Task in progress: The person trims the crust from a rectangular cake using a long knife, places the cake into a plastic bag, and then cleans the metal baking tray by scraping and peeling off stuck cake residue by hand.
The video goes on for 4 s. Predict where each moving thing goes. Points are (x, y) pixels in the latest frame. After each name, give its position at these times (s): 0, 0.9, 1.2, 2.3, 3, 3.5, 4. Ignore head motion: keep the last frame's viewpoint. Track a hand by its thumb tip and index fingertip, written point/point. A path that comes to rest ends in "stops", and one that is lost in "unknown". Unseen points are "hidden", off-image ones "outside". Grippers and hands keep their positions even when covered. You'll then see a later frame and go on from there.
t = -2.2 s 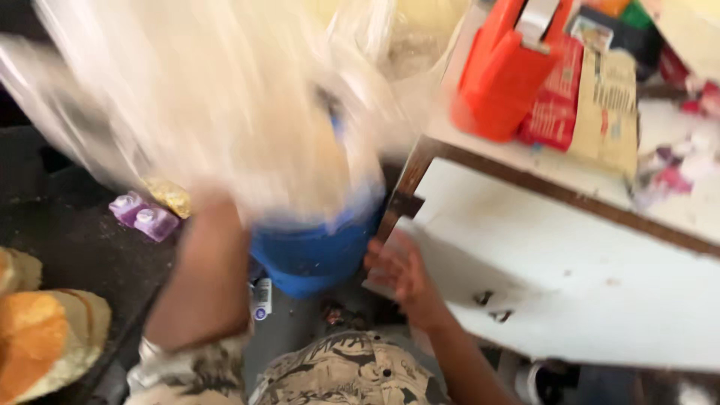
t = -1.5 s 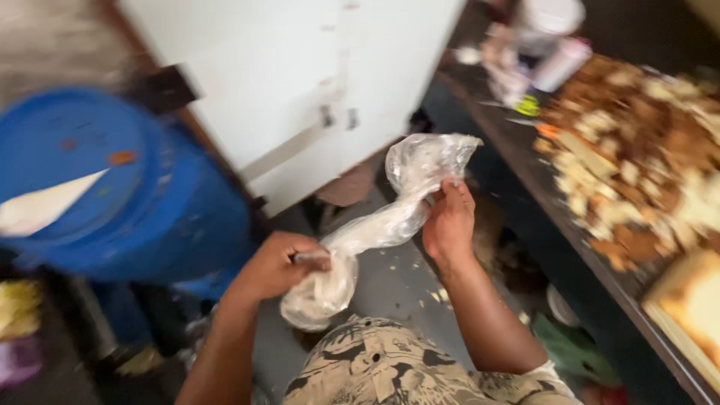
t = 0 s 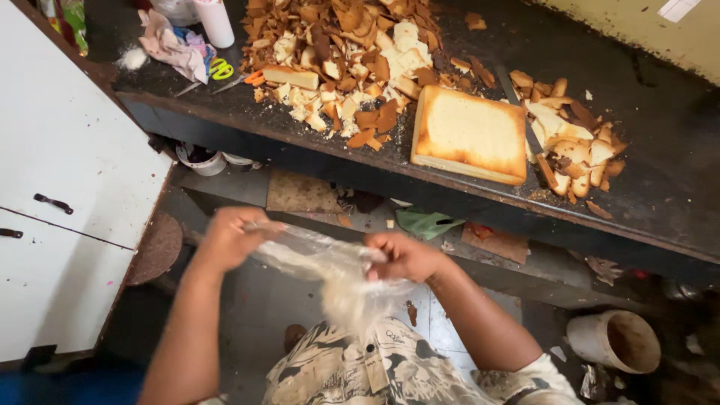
clear plastic bag: (338, 276) (264, 221) (263, 221) (351, 213) (365, 158) (358, 164) (432, 126)
pale trimmed rectangular cake: (470, 135) (470, 135) (470, 135) (468, 138) (466, 146) (457, 141) (477, 114)
left hand: (281, 232)/(280, 231) (184, 225)/(174, 204) (191, 297)/(186, 276) (370, 155)/(362, 143) (432, 128)/(415, 129) (413, 130)/(398, 134) (442, 77)/(425, 72)
right hand: (370, 278)/(370, 270) (357, 218)/(347, 209) (353, 215)/(359, 216) (533, 160)/(529, 162) (505, 109)/(488, 111) (487, 111)/(470, 118) (494, 102)/(474, 112)

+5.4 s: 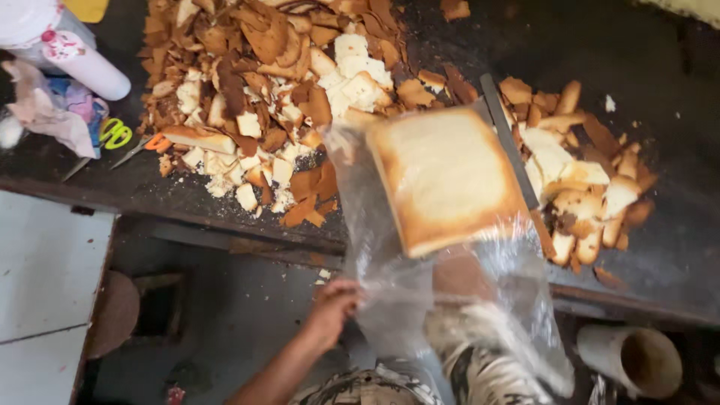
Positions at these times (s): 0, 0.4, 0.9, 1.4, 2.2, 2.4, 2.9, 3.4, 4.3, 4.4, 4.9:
clear plastic bag: (444, 247) (413, 260) (421, 256) (448, 253) (444, 233) (449, 231) (420, 246) (406, 251) (419, 177) (423, 175) (415, 136)
pale trimmed rectangular cake: (446, 178) (437, 188) (437, 188) (442, 206) (444, 183) (434, 174) (426, 199) (421, 212) (427, 177) (430, 173) (425, 141)
left hand: (357, 296)/(359, 290) (338, 285)/(337, 283) (384, 326)/(383, 308) (397, 183)/(384, 163) (413, 166)/(410, 130) (413, 254)/(427, 227) (397, 295)/(393, 283) (377, 305)/(378, 300) (388, 204)/(374, 189) (389, 210)/(379, 193) (421, 157)/(425, 138)
right hand: (469, 218)/(434, 209) (510, 309)/(479, 295) (453, 340)/(445, 311) (487, 281)/(504, 270) (516, 316)/(521, 308) (631, 321)/(625, 324) (483, 336)/(479, 334) (442, 322)/(438, 318) (476, 212)/(503, 171) (480, 207)/(500, 167) (439, 196)/(442, 168)

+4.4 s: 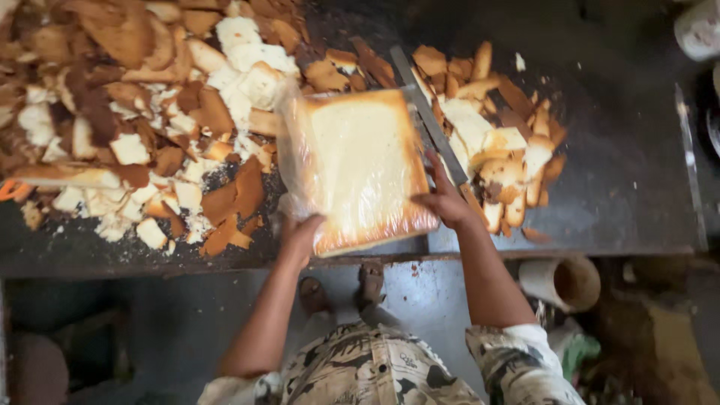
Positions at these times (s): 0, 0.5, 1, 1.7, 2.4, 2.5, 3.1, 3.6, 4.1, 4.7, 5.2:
clear plastic bag: (354, 174) (336, 140) (360, 195) (372, 181) (362, 184) (363, 179) (472, 140) (321, 87) outside outside hidden
pale trimmed rectangular cake: (362, 169) (349, 141) (362, 175) (364, 182) (360, 181) (362, 179) (466, 140) (328, 91) outside outside hidden
left hand: (325, 217)/(313, 199) (344, 168)/(345, 145) (388, 206)/(369, 187) (402, 211)/(390, 179) (302, 220)/(299, 214) (286, 208)/(314, 209) (531, 198)/(520, 151) (256, 169)/(245, 129) outside outside (237, 135)/(242, 107)
right hand: (416, 199)/(430, 154) (374, 196)/(373, 165) (424, 161)/(425, 142) (432, 173)/(440, 149) (372, 178)/(369, 155) (377, 177)/(381, 153) (475, 153)/(448, 139) (337, 82)/(313, 67) outside outside (190, 189)/(220, 143)

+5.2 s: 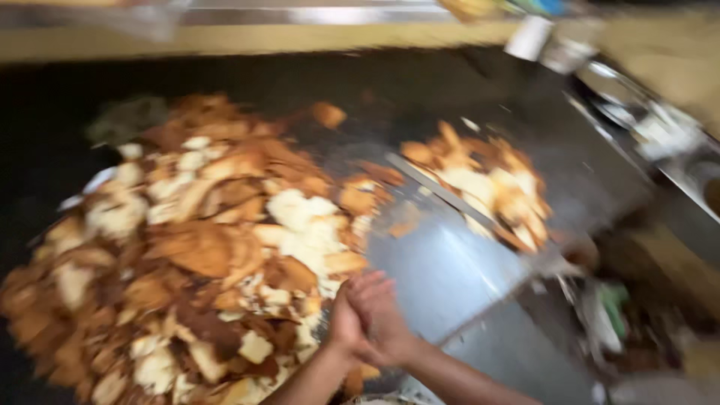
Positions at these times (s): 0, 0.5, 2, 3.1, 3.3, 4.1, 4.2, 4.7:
left hand: (368, 280)/(348, 255) (562, 378)/(566, 393) outside outside outside outside outside outside
right hand: (349, 345)/(347, 293) outside outside outside unknown

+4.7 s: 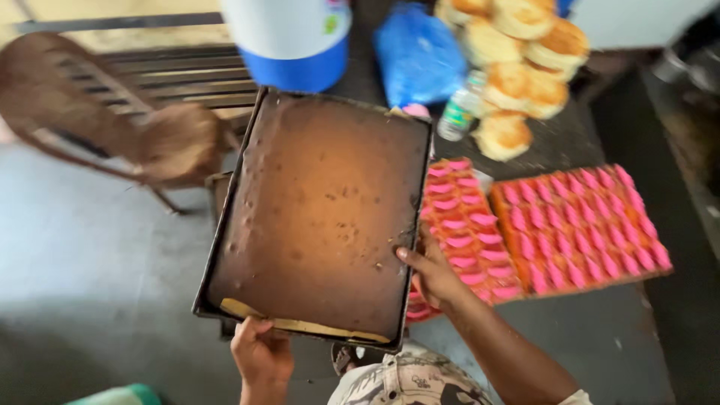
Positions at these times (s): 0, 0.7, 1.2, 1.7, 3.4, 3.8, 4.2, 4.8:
deep metal cake tin: (317, 219) outside outside outside outside outside outside outside
brown paper-lined sheet cake: (321, 217) outside outside outside outside outside outside hidden
left hand: (266, 323)/(262, 317) (701, 215)/(672, 218) outside outside outside outside outside outside
right hand: (402, 254)/(405, 221) outside outside outside outside outside outside outside

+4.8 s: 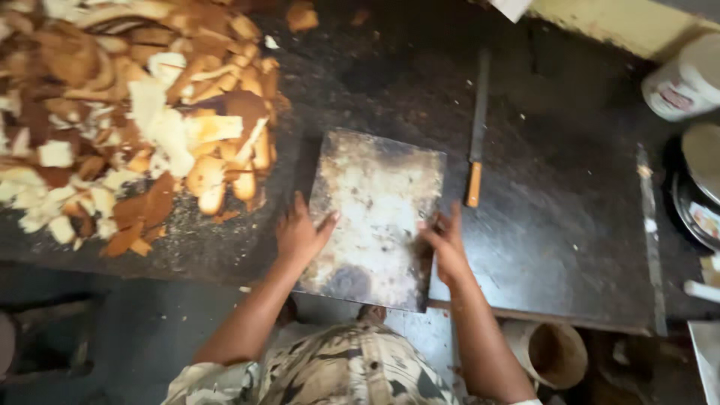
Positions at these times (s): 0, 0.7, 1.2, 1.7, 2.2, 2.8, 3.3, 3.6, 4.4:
deep metal cake tin: (374, 219) (375, 208) (367, 206) (383, 172) (135, 208) outside hidden hidden hidden
left hand: (340, 214)/(301, 192) (328, 221)/(298, 212) (318, 205)/(291, 196) (337, 187)/(303, 165) outside/(83, 360) outside unknown
right hand: (425, 224)/(449, 201) (436, 218)/(434, 216) (433, 217)/(435, 209) (450, 190)/(465, 161) (280, 270)/(275, 229) outside outside outside outside

